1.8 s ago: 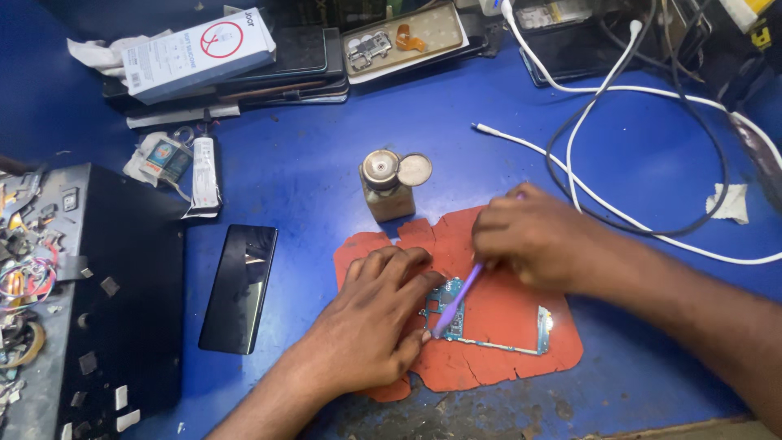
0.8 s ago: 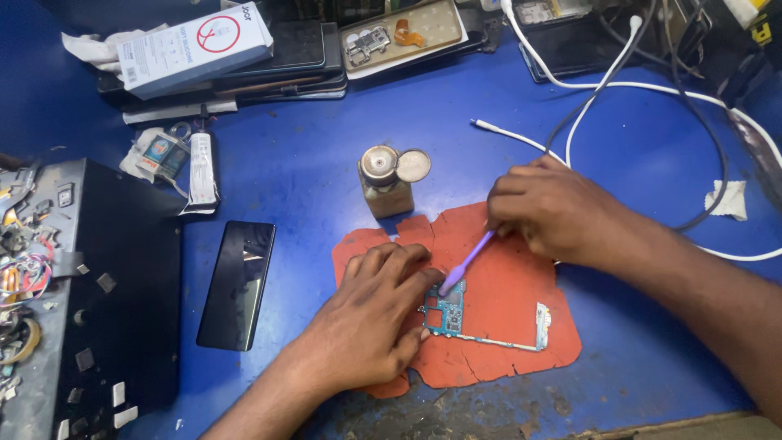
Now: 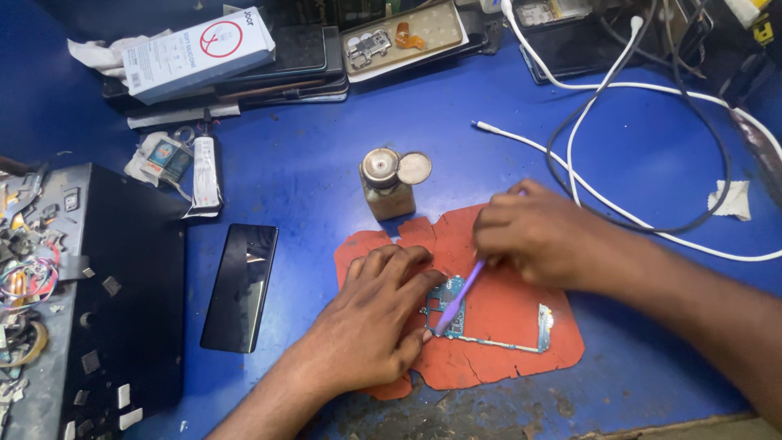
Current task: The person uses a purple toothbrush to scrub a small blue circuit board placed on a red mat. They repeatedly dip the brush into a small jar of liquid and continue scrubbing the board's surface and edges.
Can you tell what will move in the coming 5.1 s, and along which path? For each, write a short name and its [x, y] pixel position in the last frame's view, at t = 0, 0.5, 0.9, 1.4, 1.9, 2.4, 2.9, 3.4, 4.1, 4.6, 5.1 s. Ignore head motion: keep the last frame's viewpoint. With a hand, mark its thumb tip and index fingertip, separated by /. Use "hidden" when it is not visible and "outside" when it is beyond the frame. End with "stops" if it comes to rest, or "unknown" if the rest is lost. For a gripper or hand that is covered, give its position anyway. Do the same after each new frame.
purple toothbrush: [475, 270] [481, 261] [473, 288] [488, 248] [473, 286] [486, 244] [479, 251] [472, 266] [478, 265] [483, 257] [487, 257]
right hand: [509, 252]/[500, 254] [526, 258]/[503, 254] [510, 265]/[495, 266] [509, 248]/[501, 247] [505, 266]/[490, 263] [510, 242]/[499, 240] [518, 247]/[496, 245] [505, 243]/[493, 246] [510, 251]/[498, 250] [524, 254]/[501, 249] [520, 257]/[500, 255]

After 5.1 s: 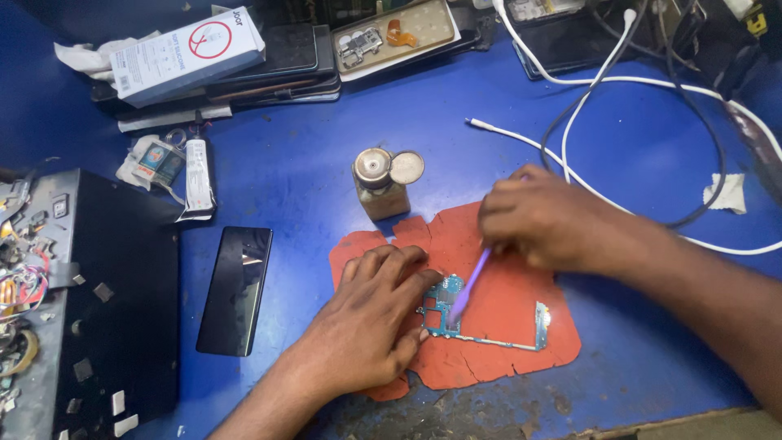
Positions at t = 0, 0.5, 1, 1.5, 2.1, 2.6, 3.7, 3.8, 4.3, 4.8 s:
purple toothbrush: [483, 257] [471, 280] [486, 248] [473, 276] [470, 281] [484, 245] [471, 273] [483, 246] [470, 272] [473, 252]
right hand: [516, 256]/[495, 255] [500, 259]/[490, 257] [505, 247]/[498, 245] [504, 259]/[497, 259] [506, 261]/[493, 257] [504, 247]/[495, 243] [503, 252]/[493, 254] [505, 246]/[498, 243] [499, 251]/[492, 250] [509, 244]/[491, 243]

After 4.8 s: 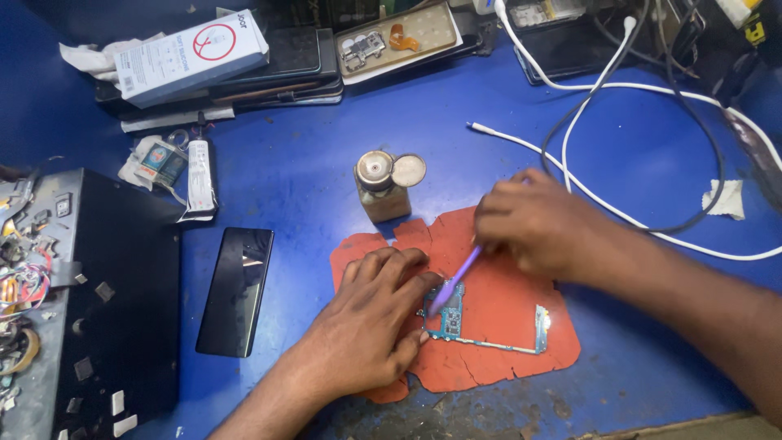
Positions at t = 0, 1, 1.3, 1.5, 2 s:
right hand: [509, 248]/[491, 246] [496, 251]/[489, 252] [496, 253]/[487, 256] [502, 253]/[491, 251] [506, 232]/[496, 232]

